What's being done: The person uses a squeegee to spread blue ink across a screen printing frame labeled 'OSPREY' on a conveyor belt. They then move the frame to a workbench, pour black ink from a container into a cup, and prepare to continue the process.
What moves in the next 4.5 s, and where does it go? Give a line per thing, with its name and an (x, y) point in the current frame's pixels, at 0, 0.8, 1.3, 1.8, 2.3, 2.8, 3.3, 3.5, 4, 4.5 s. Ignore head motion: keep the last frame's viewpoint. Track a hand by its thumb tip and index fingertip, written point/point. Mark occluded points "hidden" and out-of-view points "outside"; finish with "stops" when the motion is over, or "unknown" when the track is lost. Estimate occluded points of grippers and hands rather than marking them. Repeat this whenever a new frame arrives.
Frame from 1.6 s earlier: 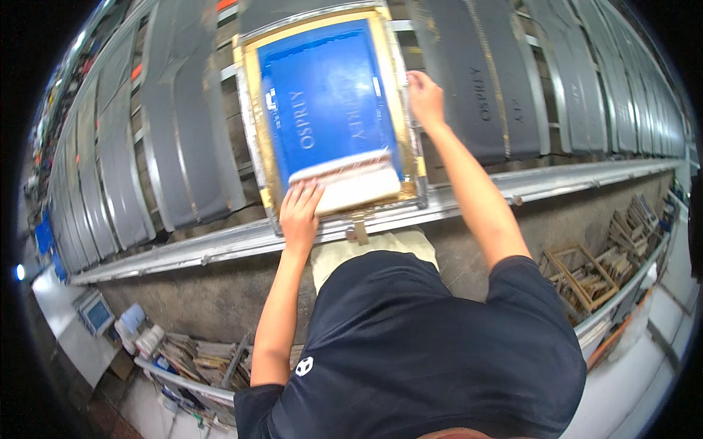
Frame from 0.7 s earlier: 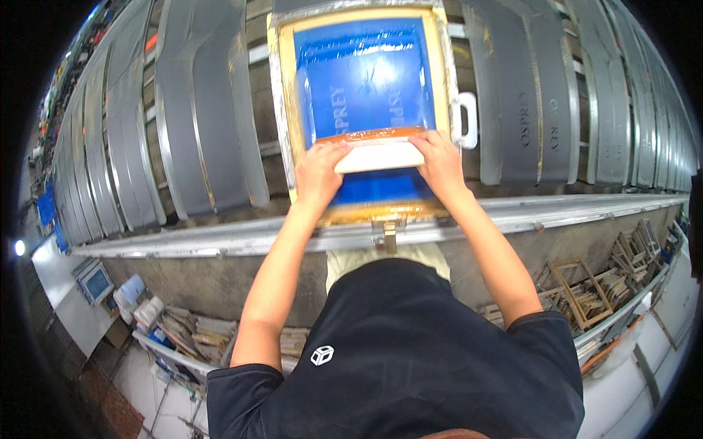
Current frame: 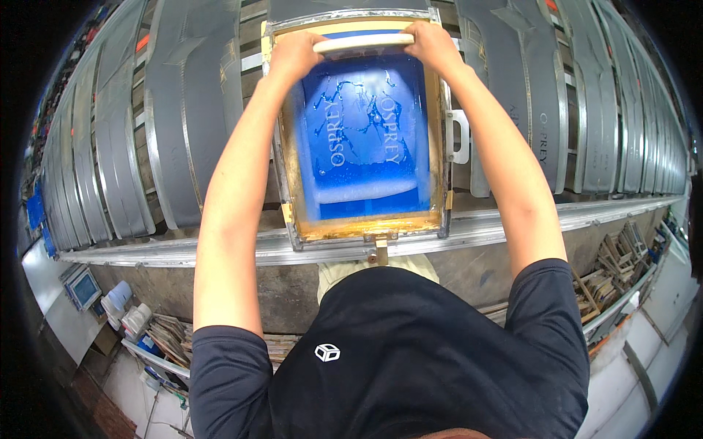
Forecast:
blue OSPREY screen printing frame: (365, 130) (365, 130) (364, 126) (206, 148) (200, 159) stops
wooden squeegee with orange blade: (364, 44) (372, 208) (377, 210) (237, 223) (222, 225) (214, 207) (192, 108) (204, 157) (202, 167) (207, 110)
left hand: (320, 58)/(329, 44) (330, 215)/(344, 200) (335, 223)/(347, 205) (209, 245)/(213, 225) (196, 247)/(200, 229) (189, 229)/(193, 210) (170, 126)/(178, 112) (182, 170)/(189, 157) (181, 181)/(185, 166) (185, 127)/(191, 115)
right hand: (407, 49)/(402, 37) (408, 215)/(410, 190) (460, 93)/(459, 86) (274, 123)/(278, 117) (258, 127)/(261, 122) (263, 128)/(268, 119) (220, 107)/(222, 97) (237, 152)/(225, 143) (236, 161)/(223, 151) (236, 108)/(231, 96)

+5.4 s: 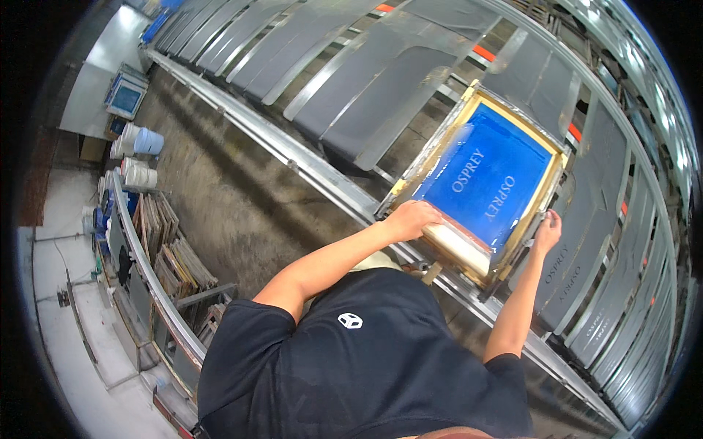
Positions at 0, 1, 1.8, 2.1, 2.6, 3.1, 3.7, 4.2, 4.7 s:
blue OSPREY screen printing frame: (483, 184) (367, 113) (365, 105) (365, 105) (365, 105) (365, 105) (365, 105) (382, 114) (297, 71)
wooden squeegee with orange blade: (454, 240) (322, 157) (395, 70) (370, 106) (366, 110) (411, 71) (326, 152) (327, 151) (260, 111)
left hand: (420, 226)/(438, 220) (292, 151)/(309, 143) (368, 62)/(381, 62) (344, 96)/(357, 95) (337, 103)/(351, 97) (382, 63)/(393, 60) (303, 139)/(317, 136) (298, 146)/(314, 135) (239, 108)/(251, 99)
right hand: (546, 212)/(547, 210) (431, 128)/(434, 127) (416, 85)/(424, 77) (394, 128)/(393, 117) (389, 132)/(391, 117) (429, 90)/(433, 84) (347, 174)/(355, 159) (442, 120)/(447, 122) (336, 73)/(341, 75)

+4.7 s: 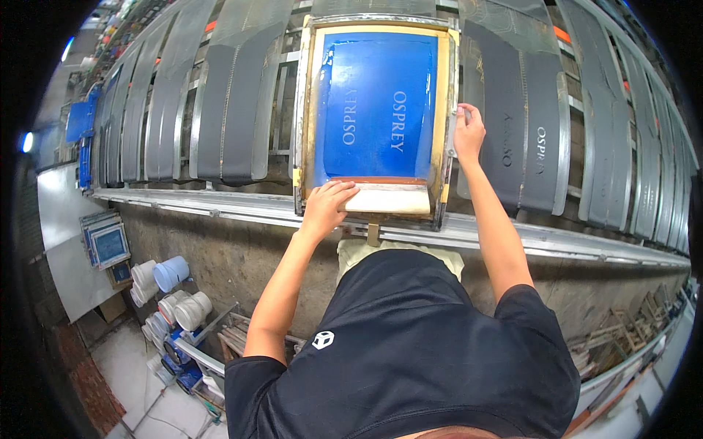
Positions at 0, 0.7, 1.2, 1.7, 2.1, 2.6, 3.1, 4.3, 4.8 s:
blue OSPREY screen printing frame: (377, 115) (377, 124) (375, 119) (375, 119) (375, 119) (375, 119) (375, 119) (248, 125) (253, 125)
wooden squeegee with orange blade: (380, 196) (369, 202) (384, 63) (372, 173) (380, 104) (387, 85) (371, 188) (238, 184) (235, 180)
left hand: (339, 208)/(353, 188) (334, 206)/(347, 193) (347, 68)/(359, 59) (335, 171)/(351, 162) (341, 108)/(353, 100) (351, 86)/(360, 80) (335, 190)/(348, 179) (216, 196)/(225, 179) (215, 191)/(223, 176)
right hand: (459, 108)/(460, 106) (457, 110)/(458, 106) (415, 75)/(416, 57) (412, 180)/(405, 166) (423, 116)/(414, 98) (422, 95)/(418, 83) (421, 180)/(426, 161) (294, 102)/(298, 99) (296, 101)/(301, 97)

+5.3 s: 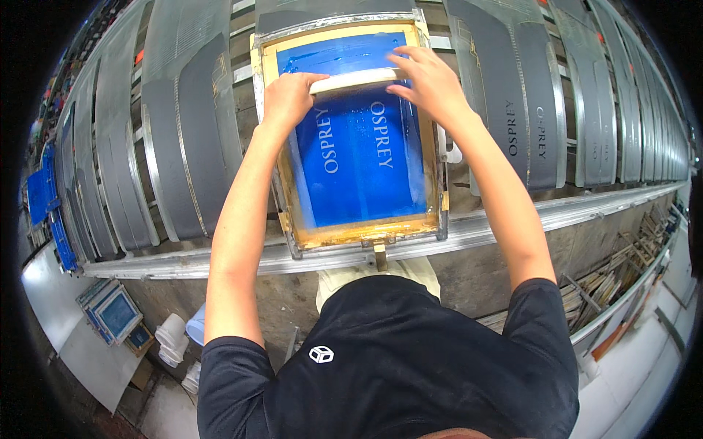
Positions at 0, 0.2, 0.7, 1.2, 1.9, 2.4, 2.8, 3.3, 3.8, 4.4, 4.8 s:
blue OSPREY screen printing frame: (354, 134) (354, 134) (354, 134) (354, 134) (354, 134) (351, 131) (357, 119) (213, 164) (198, 167) (198, 172) (205, 174)
wooden squeegee with orange blade: (351, 80) (357, 85) (370, 211) (357, 65) (371, 217) (371, 190) (361, 218) (186, 209) (158, 178) (216, 241) (200, 212)
left hand: (310, 93)/(325, 79) (315, 95)/(332, 81) (334, 220)/(348, 204) (316, 74)/(328, 63) (332, 226)/(345, 213) (339, 215)/(347, 198) (323, 240)/(334, 222) (191, 242)/(184, 230) (173, 201)/(165, 192) (199, 260)/(201, 243) (181, 234)/(180, 218)
right hand: (399, 86)/(397, 63) (394, 92)/(386, 74) (412, 213)/(402, 199) (395, 70)/(388, 58) (408, 220)/(400, 206) (440, 120)/(449, 109) (453, 90)/(449, 83) (272, 127)/(274, 122) (253, 132)/(258, 123) (258, 127)/(258, 121) (268, 128)/(270, 120)

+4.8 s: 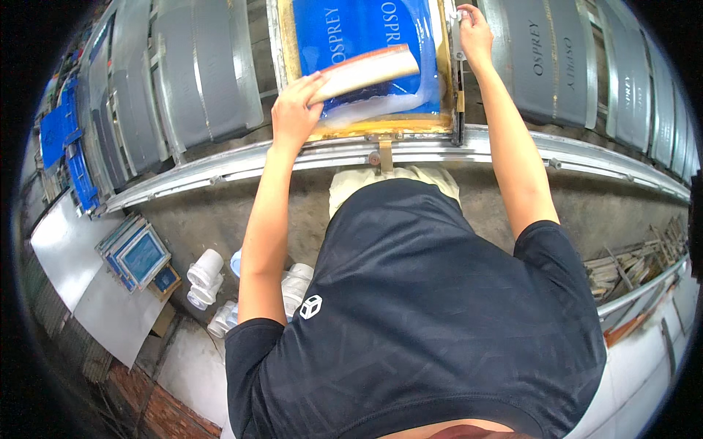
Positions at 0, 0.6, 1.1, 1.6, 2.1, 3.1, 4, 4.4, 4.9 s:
blue OSPREY screen printing frame: (362, 38) (363, 24) (363, 24) (363, 24) (363, 24) (363, 24) (248, 61) (209, 82) (215, 80)
wooden squeegee with orange blade: (362, 72) outside (376, 93) outside (384, 95) (386, 116) (267, 127) (223, 92) (247, 109)
left hand: (315, 101)/(327, 76) outside (329, 106)/(347, 84) outside (338, 106)/(353, 88) (344, 118)/(356, 106) (243, 152)/(247, 128) (194, 105)/(206, 90) (225, 81)/(241, 86)
right hand: (464, 14)/(460, 9) outside (431, 91)/(418, 77) outside (437, 97)/(427, 82) (434, 114)/(428, 98) (340, 6)/(341, 3) (280, 33)/(284, 29) (284, 31)/(287, 26)

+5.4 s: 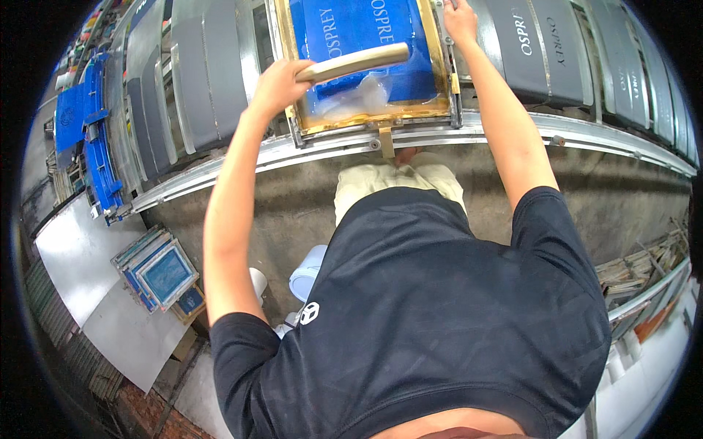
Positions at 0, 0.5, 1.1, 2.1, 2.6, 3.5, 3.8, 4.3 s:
blue OSPREY screen printing frame: (360, 38) (362, 39) (367, 38) (367, 38) (367, 38) (368, 30) (261, 67) (241, 85)
wooden squeegee with orange blade: (351, 63) (378, 127) outside outside (373, 14) (376, 98) (266, 122) (234, 140)
left hand: (310, 81)/(318, 69) (340, 145)/(352, 124) outside outside (330, 25)/(343, 15) (340, 124)/(344, 98) (244, 148)/(244, 127) (213, 163)/(216, 143)
right hand: outside (448, 4)/(446, 2) outside outside (416, 16)/(408, 5) outside (315, 10)/(320, 8) (281, 34)/(287, 32)

